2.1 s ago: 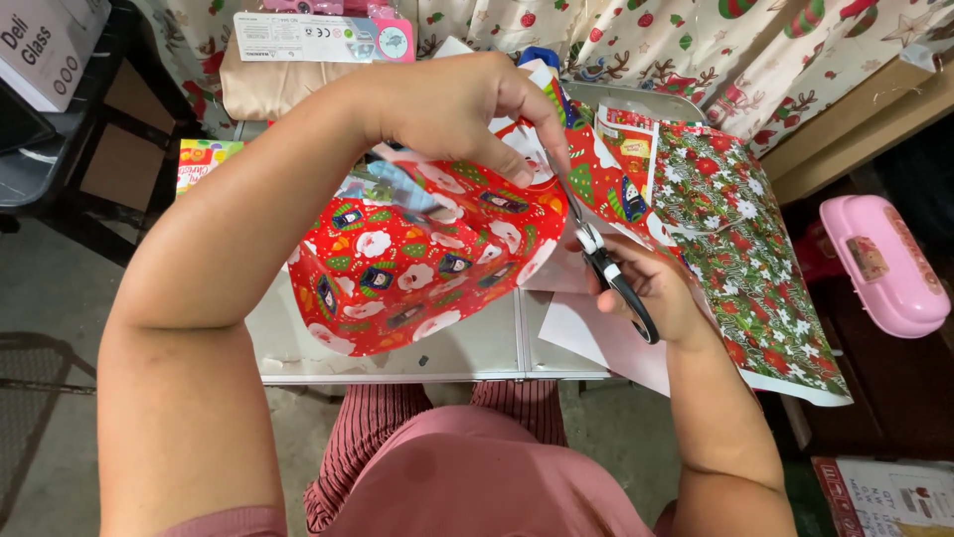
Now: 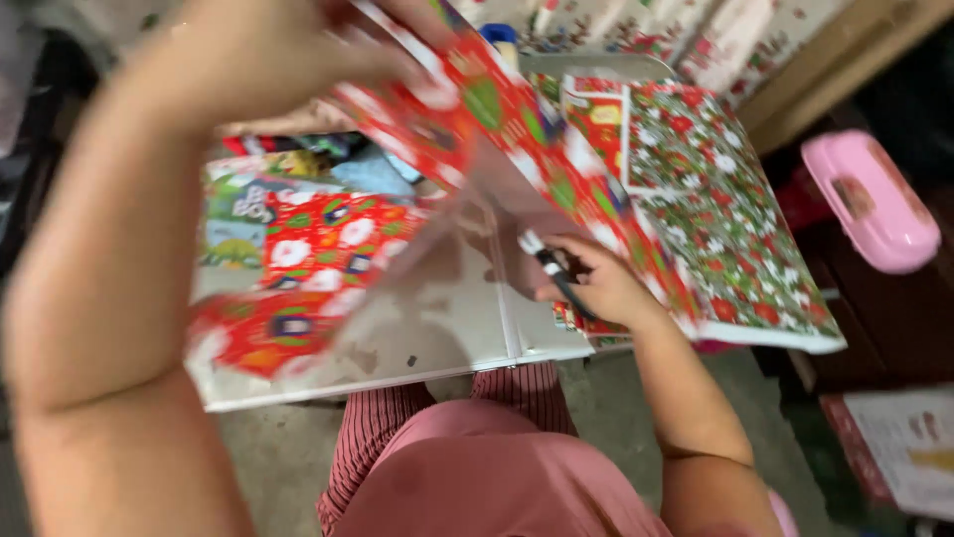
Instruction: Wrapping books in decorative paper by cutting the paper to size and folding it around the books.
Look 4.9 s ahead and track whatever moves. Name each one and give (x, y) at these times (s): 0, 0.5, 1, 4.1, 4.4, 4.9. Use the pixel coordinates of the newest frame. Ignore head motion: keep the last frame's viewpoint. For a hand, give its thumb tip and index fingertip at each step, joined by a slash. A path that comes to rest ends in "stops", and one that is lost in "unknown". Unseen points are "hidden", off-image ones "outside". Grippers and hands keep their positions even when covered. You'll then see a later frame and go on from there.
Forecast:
black-handled scissors: (546, 263) (778, 211) (849, 202) (667, 192) stops
red Santa wrapping paper sheet: (440, 157) hidden hidden (480, 102) (434, 145) (415, 199)
right hand: (542, 296)/(541, 241) (713, 233)/(767, 195) (780, 194)/(830, 201) (762, 54)/(761, 49) (619, 222)/(626, 233) (553, 316)/(555, 317)

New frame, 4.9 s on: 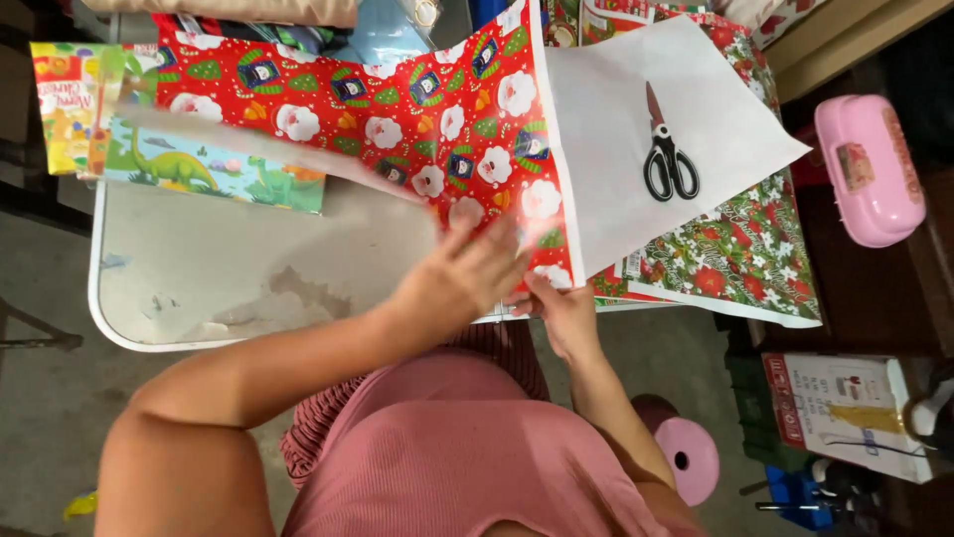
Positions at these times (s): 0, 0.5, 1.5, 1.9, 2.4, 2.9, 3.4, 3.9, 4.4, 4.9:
black-handled scissors: (663, 146) (655, 144) (603, 324) (586, 328) (587, 319) (585, 321) (589, 319) (587, 310) (586, 310) (585, 298)
red Santa wrapping paper sheet: (380, 127) (357, 202) (358, 188) stops
left hand: (509, 275)/(529, 258) (504, 295)/(519, 277) (536, 269)/(558, 253) (537, 297)/(561, 278) (534, 296)/(563, 278) (535, 296)/(563, 278) stops
right hand: (526, 274)/(528, 275) (660, 167)/(677, 159) (631, 361)/(590, 362) (601, 378)/(572, 347) (595, 369)/(581, 336) (588, 368)/(581, 339) (590, 355)/(591, 336) (593, 340)/(601, 339) (590, 341)/(601, 341) (591, 322)/(601, 322)

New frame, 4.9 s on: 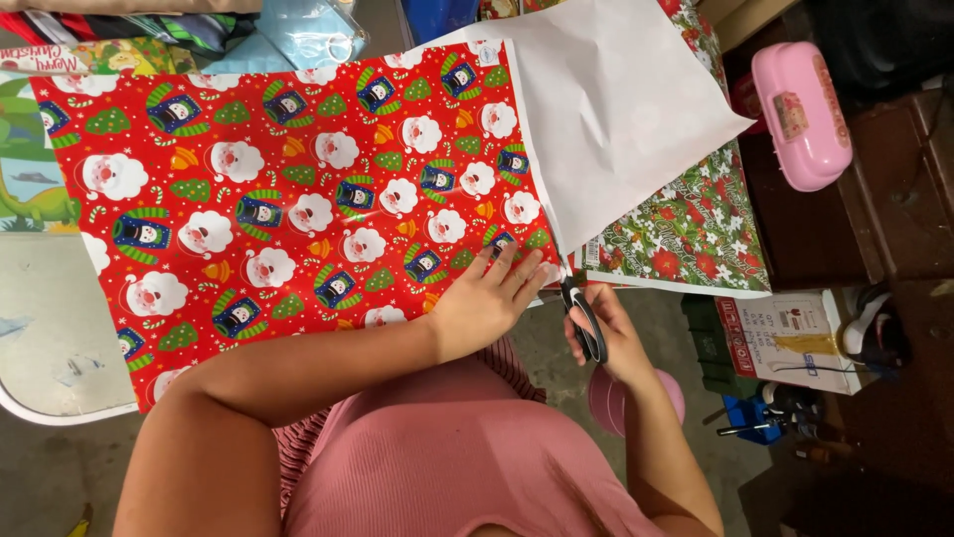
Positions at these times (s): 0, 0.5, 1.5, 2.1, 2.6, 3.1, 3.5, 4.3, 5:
black-handled scissors: (571, 291) (568, 287) (570, 262) (568, 243) (563, 216) (561, 207) (553, 199) (552, 185) (546, 155)
red Santa wrapping paper sheet: (306, 201) (307, 202) (315, 214) (318, 212) (323, 215) (322, 215) (321, 218) (326, 219) (331, 222)
left hand: (522, 287)/(543, 268) (512, 281)/(529, 265) (519, 288)/(524, 276) (521, 290)/(528, 277) (527, 292)/(532, 278) (528, 295)/(533, 280) (528, 293)/(532, 279) (530, 294)/(545, 277) (534, 300)/(550, 284)
right hand: (575, 306)/(583, 304) (565, 297)/(573, 295) (566, 272)/(573, 275) (575, 263)/(572, 258) (569, 230)/(569, 232) (560, 216)/(566, 220) (551, 212)/(558, 215) (540, 198)/(548, 204) (539, 164)/(547, 173)

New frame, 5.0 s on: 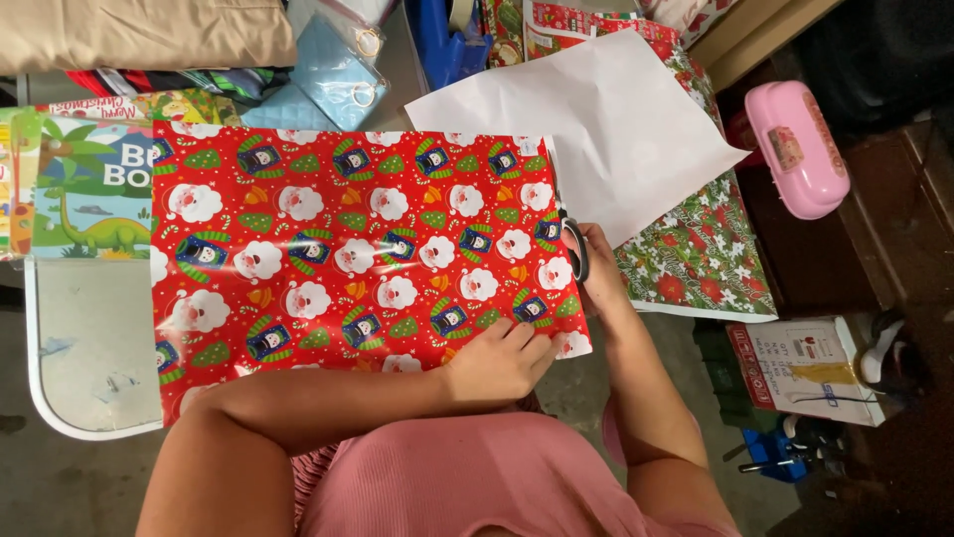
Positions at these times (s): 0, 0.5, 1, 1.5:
black-handled scissors: (565, 221) (563, 214) (558, 197) (575, 191)
right hand: (559, 229)/(565, 237) (559, 221)/(565, 226) (555, 205)/(562, 212) (564, 204)/(583, 205)

